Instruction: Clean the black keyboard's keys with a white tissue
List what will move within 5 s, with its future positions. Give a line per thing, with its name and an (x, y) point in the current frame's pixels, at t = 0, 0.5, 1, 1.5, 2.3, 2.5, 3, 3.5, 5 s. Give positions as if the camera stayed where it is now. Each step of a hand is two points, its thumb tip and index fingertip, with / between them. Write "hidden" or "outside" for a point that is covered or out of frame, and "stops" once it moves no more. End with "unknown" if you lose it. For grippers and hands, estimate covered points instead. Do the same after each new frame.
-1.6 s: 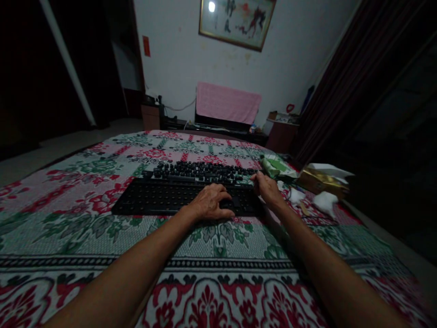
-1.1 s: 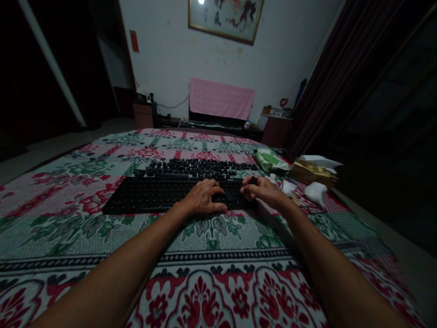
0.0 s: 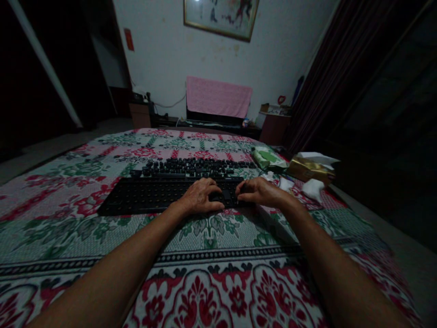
small black-handled screwdriver: (242, 188) (241, 187) (244, 186) (253, 172) (230, 183) (232, 181) (236, 179) (230, 188) (241, 167)
left hand: (223, 207)/(221, 194) (222, 207)/(221, 194) (222, 206)/(222, 194) (222, 206)/(222, 194) (219, 197)/(220, 193) (219, 196)/(219, 192) (218, 195)/(217, 192) (218, 194)/(218, 192) (220, 198)/(221, 189)
right hand: (239, 199)/(237, 196) (238, 195)/(236, 194) (240, 192)/(239, 191) (246, 175)/(246, 173) (225, 188)/(223, 186) (228, 185)/(226, 186) (236, 184)/(229, 185) (225, 195)/(222, 190) (235, 173)/(234, 172)

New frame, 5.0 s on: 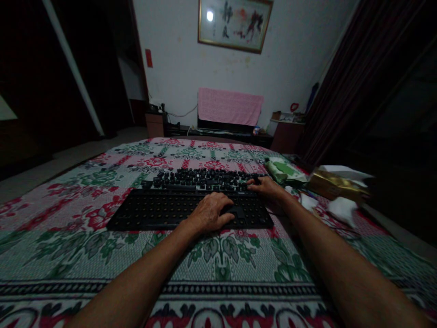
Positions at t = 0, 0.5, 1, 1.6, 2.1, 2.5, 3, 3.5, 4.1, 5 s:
small black-handled screwdriver: (255, 180) (266, 171) (275, 198) (281, 206) (276, 205) stops
left hand: (233, 216)/(234, 206) (233, 217)/(233, 209) (233, 216)/(232, 210) (235, 230)/(233, 211) (232, 230)/(234, 215) (249, 230)/(238, 211) stops
right hand: (248, 188)/(248, 185) (263, 172)/(256, 180) (265, 199)/(265, 200) (270, 206)/(266, 206) stops

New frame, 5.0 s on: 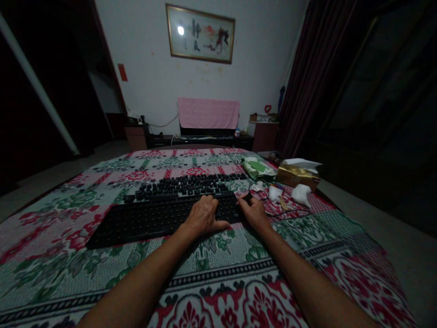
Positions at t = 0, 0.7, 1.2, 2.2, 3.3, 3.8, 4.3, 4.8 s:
small black-handled screwdriver: (246, 198) (245, 198) (244, 199) (243, 200) (244, 201) (245, 200) (242, 199) (235, 199)
left hand: (227, 224)/(217, 208) (227, 223)/(217, 208) (227, 223)/(217, 208) (228, 224)/(216, 209) (227, 224)/(217, 209) (227, 224)/(217, 208) (228, 219)/(219, 205) (226, 213)/(222, 209)
right hand: (240, 199)/(237, 200) (239, 205)/(238, 202) (240, 205)/(238, 203) (236, 207)/(238, 204) (237, 207)/(238, 208) (237, 204)/(240, 207) (236, 200)/(238, 203) (225, 198)/(228, 202)

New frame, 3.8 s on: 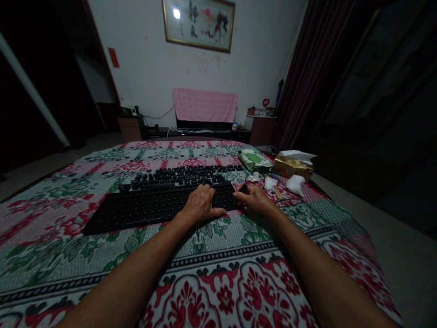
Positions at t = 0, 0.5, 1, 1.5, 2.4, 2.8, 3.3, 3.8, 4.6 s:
small black-handled screwdriver: (242, 190) (239, 188) (232, 188) (235, 185) (238, 170) (230, 170) stops
left hand: (224, 212)/(214, 197) (225, 207)/(217, 194) (223, 201)/(219, 198) (218, 197)/(217, 194) (216, 198)/(219, 188) (216, 199)/(219, 190) stops
right hand: (234, 193)/(237, 196) (233, 188)/(235, 192) (223, 187)/(225, 191) (230, 189)/(227, 187) (231, 177)/(233, 177) (229, 180)/(230, 179) stops

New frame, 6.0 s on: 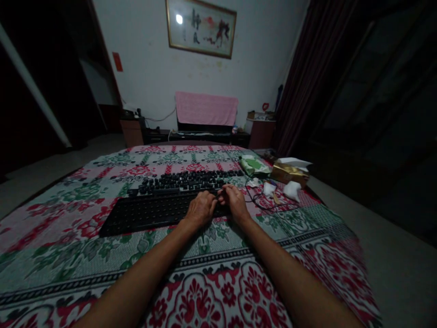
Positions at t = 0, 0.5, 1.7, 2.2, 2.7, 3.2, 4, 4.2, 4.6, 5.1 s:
small black-handled screwdriver: (221, 192) (222, 189) (250, 177) (258, 180) hidden hidden hidden hidden hidden hidden
white tissue: (269, 190) (269, 190) (269, 190) (268, 189) (267, 189) (266, 188) (272, 186) (270, 182) (222, 190) (210, 199)
left hand: (215, 201)/(214, 203) (216, 200)/(216, 200) (224, 209)/(222, 204) (228, 206)/(226, 207) (227, 206)/(227, 206) (227, 206)/(227, 206) (227, 206)/(227, 206) (226, 206)/(228, 205) (219, 192)/(217, 186) (202, 199)/(205, 195)
right hand: (226, 187)/(223, 187) (220, 194)/(218, 187) (248, 185)/(246, 190) (257, 182)/(257, 181) (266, 190)/(266, 189) (271, 187)/(270, 191) (279, 186)/(278, 182) (278, 181)/(277, 178) (229, 188)/(228, 186) (217, 195)/(214, 192)

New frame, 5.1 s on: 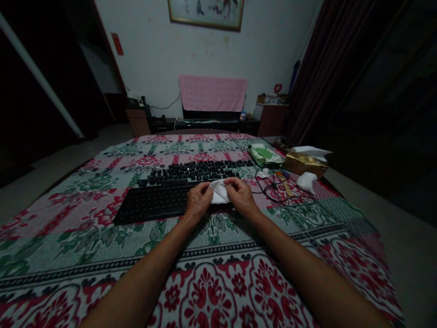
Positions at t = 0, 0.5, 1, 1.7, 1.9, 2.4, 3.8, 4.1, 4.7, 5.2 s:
black keyboard: (180, 200) (180, 200) (180, 200) (180, 200) (180, 200) (180, 200) (196, 198) (202, 198) (195, 198) (192, 199)
white tissue: (219, 191) (223, 199) (215, 192) (219, 196) (219, 198) (223, 196) (242, 189) (247, 188) stops
left hand: (212, 190)/(214, 186) (223, 195)/(222, 192) (215, 187)/(213, 190) (209, 193)/(216, 192) (210, 194)/(218, 194) (217, 191)/(220, 186) (139, 194)/(137, 187) (145, 194)/(144, 186) (174, 188)/(175, 181) (189, 193)/(189, 188)
right hand: (226, 187)/(224, 184) (225, 185)/(225, 181) (217, 195)/(216, 187) (227, 182)/(221, 183) (221, 189)/(219, 185) (222, 191)/(222, 185) (248, 186)/(244, 182) (252, 185)/(249, 182) (252, 186)/(248, 184) (250, 188)/(246, 187)

